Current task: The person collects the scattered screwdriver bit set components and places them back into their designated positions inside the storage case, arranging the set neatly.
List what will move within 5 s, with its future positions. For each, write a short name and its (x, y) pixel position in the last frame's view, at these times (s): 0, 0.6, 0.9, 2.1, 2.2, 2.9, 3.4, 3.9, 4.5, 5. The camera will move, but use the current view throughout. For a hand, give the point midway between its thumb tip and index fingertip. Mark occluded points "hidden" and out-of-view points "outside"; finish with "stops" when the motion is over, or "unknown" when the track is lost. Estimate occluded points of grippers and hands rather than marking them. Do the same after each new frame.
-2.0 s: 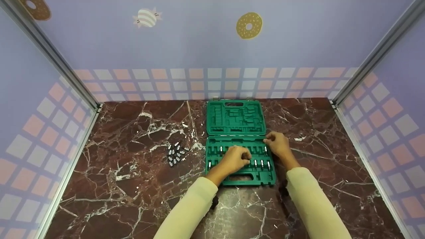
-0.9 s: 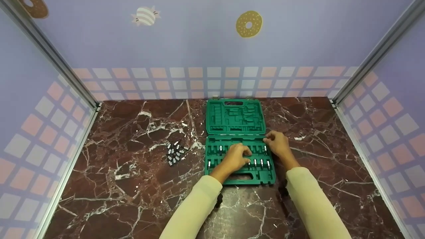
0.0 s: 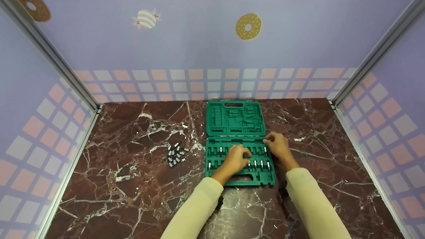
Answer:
left hand: (249, 156) (245, 155) (241, 153) (206, 149) (201, 150) (178, 159) (171, 163) stops

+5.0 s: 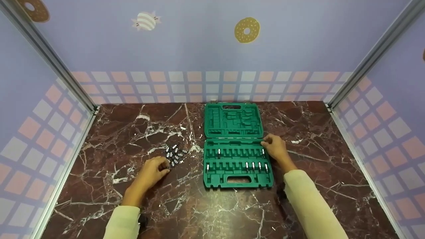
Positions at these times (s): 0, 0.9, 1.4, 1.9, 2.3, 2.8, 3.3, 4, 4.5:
chrome socket screwdriver bit: (169, 167) (183, 161) (197, 157) (213, 155) (224, 156) (234, 159) (241, 164) stops
left hand: (167, 166) (182, 160) (196, 155) (212, 153) (223, 154) (233, 157) (239, 160) stops

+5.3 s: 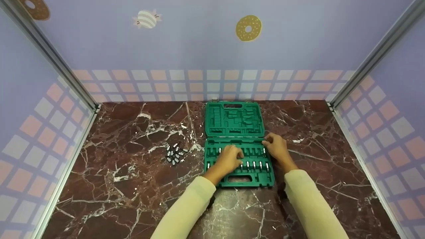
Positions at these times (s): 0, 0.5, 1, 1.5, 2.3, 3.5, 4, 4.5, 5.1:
left hand: (241, 157) (238, 157) (224, 150) (205, 148) (176, 152) (167, 157) (167, 159) (168, 160) (171, 158)

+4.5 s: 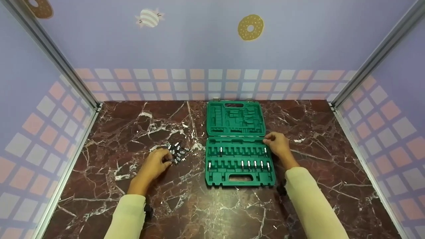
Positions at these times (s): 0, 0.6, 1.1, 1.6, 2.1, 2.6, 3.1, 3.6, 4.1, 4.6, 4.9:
chrome socket screwdriver bit: (171, 160) (175, 158) (184, 156) (196, 154) (210, 156) (224, 156) (229, 160) (234, 161) (237, 163) stops
left hand: (169, 159) (173, 157) (182, 154) (194, 152) (208, 154) (223, 154) (228, 158) (233, 158) (235, 160) stops

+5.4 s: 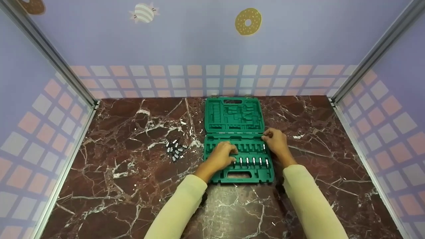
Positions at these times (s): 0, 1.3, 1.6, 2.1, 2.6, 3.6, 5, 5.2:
left hand: (235, 154) (227, 150) (217, 146) (196, 142) (173, 138) (165, 138) stops

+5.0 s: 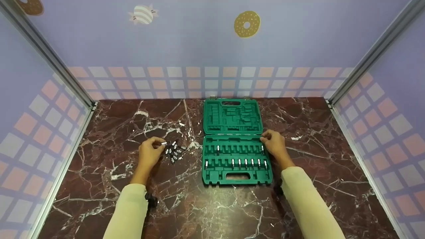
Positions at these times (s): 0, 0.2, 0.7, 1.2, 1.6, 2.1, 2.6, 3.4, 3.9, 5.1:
chrome socket screwdriver bit: (163, 143) (165, 142) (174, 140) (185, 140) (192, 140) (202, 142) (214, 147) (225, 161) stops
left hand: (163, 141) (164, 140) (172, 137) (182, 137) (191, 138) (200, 140) (212, 145) (224, 156) stops

